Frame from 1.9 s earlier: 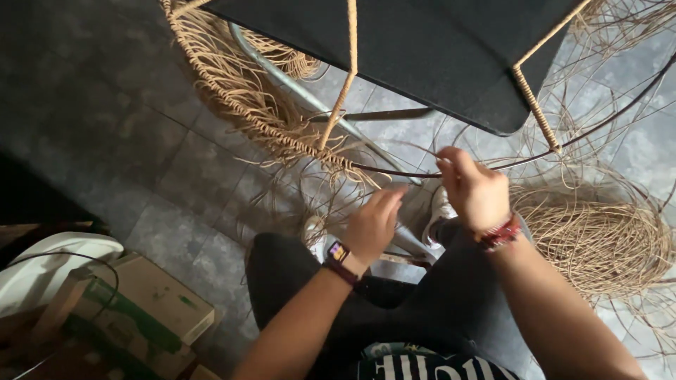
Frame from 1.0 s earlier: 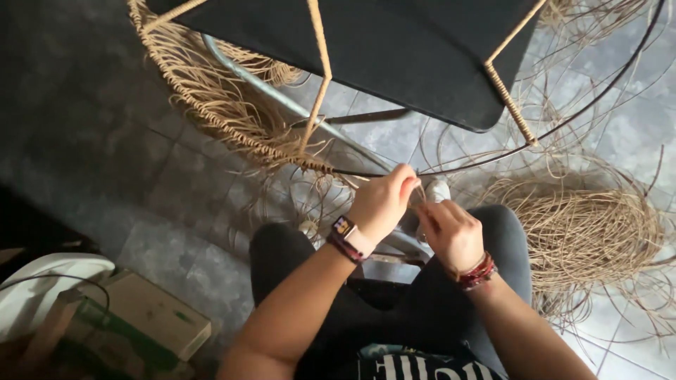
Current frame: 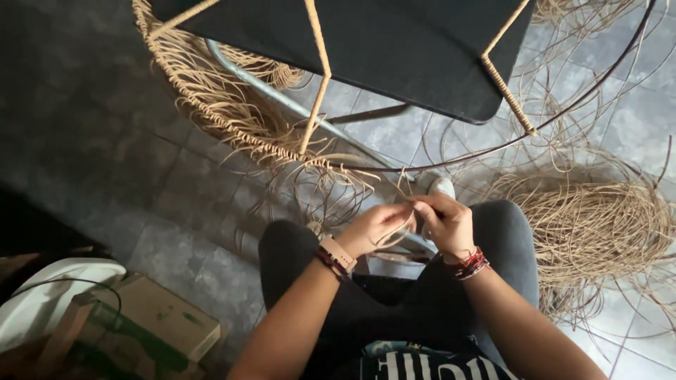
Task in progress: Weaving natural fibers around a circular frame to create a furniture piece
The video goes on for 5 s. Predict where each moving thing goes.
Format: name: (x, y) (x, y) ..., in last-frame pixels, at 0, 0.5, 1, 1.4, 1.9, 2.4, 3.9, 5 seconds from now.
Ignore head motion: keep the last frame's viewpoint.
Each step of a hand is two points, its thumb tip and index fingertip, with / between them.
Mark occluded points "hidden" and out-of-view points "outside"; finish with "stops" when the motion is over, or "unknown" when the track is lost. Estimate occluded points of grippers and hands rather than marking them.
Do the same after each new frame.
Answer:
tan fiber strand: (405, 222) (411, 217) (401, 208) (413, 212) (412, 209) (426, 219) (395, 195) (350, 176)
left hand: (416, 224)/(416, 227) (425, 250)/(422, 269) (433, 257)/(426, 270) (422, 234)/(422, 250) (434, 222)/(428, 241) (373, 216)/(368, 211) (378, 166)/(386, 158) (345, 204)/(351, 180)
right hand: (412, 203)/(411, 198) (417, 200)/(412, 200) (417, 199)/(412, 197) (417, 200)/(413, 198) (419, 198)/(416, 200) (448, 190)/(440, 197) (404, 233)/(397, 239) (347, 174)/(355, 173)

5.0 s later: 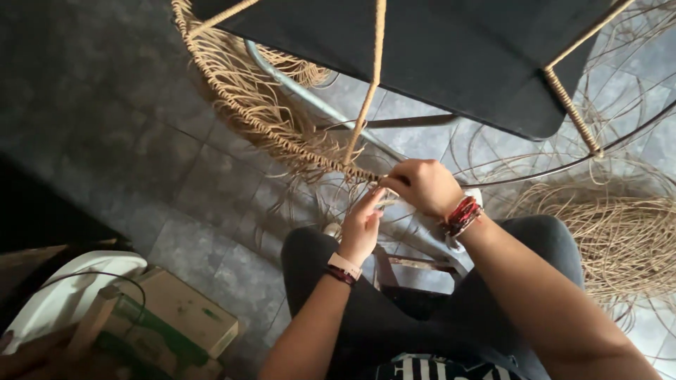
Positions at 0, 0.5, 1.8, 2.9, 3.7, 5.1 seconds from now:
left hand: (375, 212)/(384, 188) (458, 240)/(464, 243) (603, 271)/(608, 277) outside outside outside
right hand: (383, 183)/(389, 182) (486, 230)/(488, 215) (563, 246)/(558, 251) outside outside outside

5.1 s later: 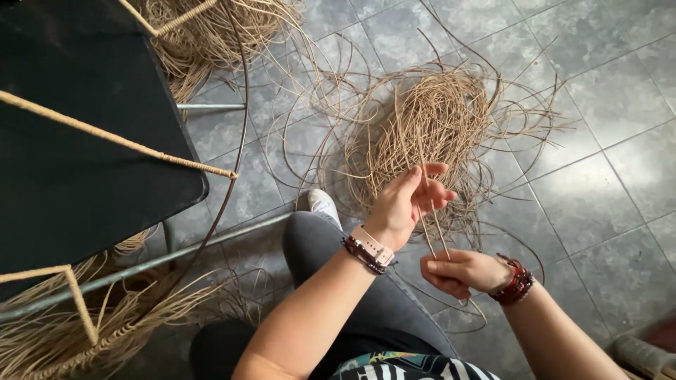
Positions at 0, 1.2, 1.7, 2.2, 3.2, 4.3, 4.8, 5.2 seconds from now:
tan fiber strand: (437, 234) (431, 238) (336, 279) (243, 327) (261, 306) (200, 300) (215, 259) (241, 267)
left hand: (416, 167)/(445, 165) (416, 239)/(428, 224) (319, 311)/(291, 266) (246, 359)/(179, 336) (249, 337)/(207, 305) (180, 323)/(155, 304) (216, 278)/(188, 259) (258, 291)/(258, 289)
right hand: (427, 263)/(433, 282) (430, 243)/(429, 248) (370, 271)/(367, 267) (289, 300)/(292, 289) (297, 280)/(294, 283) (236, 275)/(234, 274) (214, 247)/(215, 244) (250, 281)/(242, 279)

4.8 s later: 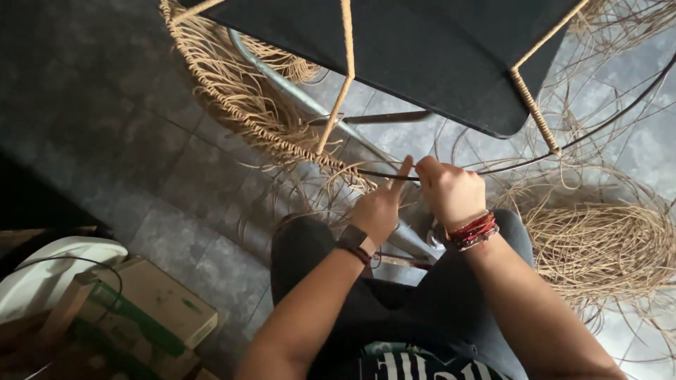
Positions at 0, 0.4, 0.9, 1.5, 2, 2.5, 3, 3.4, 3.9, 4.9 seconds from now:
tan fiber strand: (416, 182) (426, 208) (437, 185) (409, 203) (413, 221) (419, 209) (415, 217) (417, 218) (409, 216) (401, 187)
left hand: (400, 195)/(405, 162) (417, 238)/(417, 235) (434, 175)/(433, 168) (423, 228)/(412, 235) (406, 221)/(410, 234) (439, 232)/(442, 244) (439, 253)/(443, 263) (434, 270)/(416, 290) (418, 241)/(413, 249) (395, 152)/(392, 155)
right hand: (421, 172)/(426, 171) (429, 228)/(418, 218) (442, 195)/(443, 189) (423, 211)/(424, 202) (423, 205)/(427, 201) (426, 205)/(426, 203) (426, 212)/(423, 205) (427, 207)/(424, 200) (425, 206)/(423, 200) (415, 215)/(399, 218)

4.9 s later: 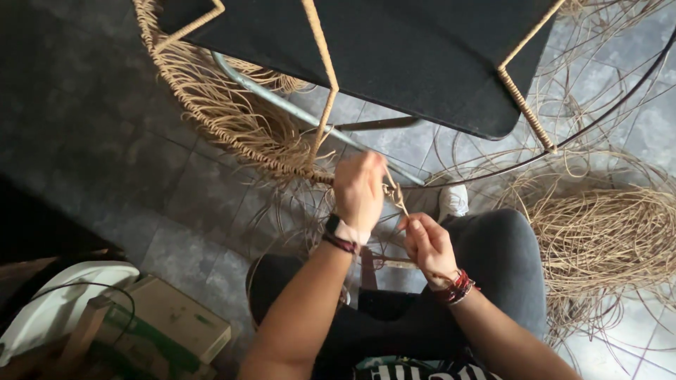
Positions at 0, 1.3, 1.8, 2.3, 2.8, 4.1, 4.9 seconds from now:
tan fiber strand: (397, 197) (380, 203) (390, 197) (393, 196) (353, 182) (364, 186) (360, 184)
left hand: (387, 164)/(385, 167) (361, 213)/(366, 247) (397, 204)/(410, 224) (403, 209)/(410, 213) (351, 208)/(360, 187) (362, 200)/(327, 184) (367, 201)/(371, 191)
right hand: (414, 224)/(398, 228) (415, 220)/(418, 217) (397, 197)/(396, 194) (400, 197)/(405, 194) (352, 190)/(363, 188) (374, 226)/(381, 206) (396, 179)/(382, 181)

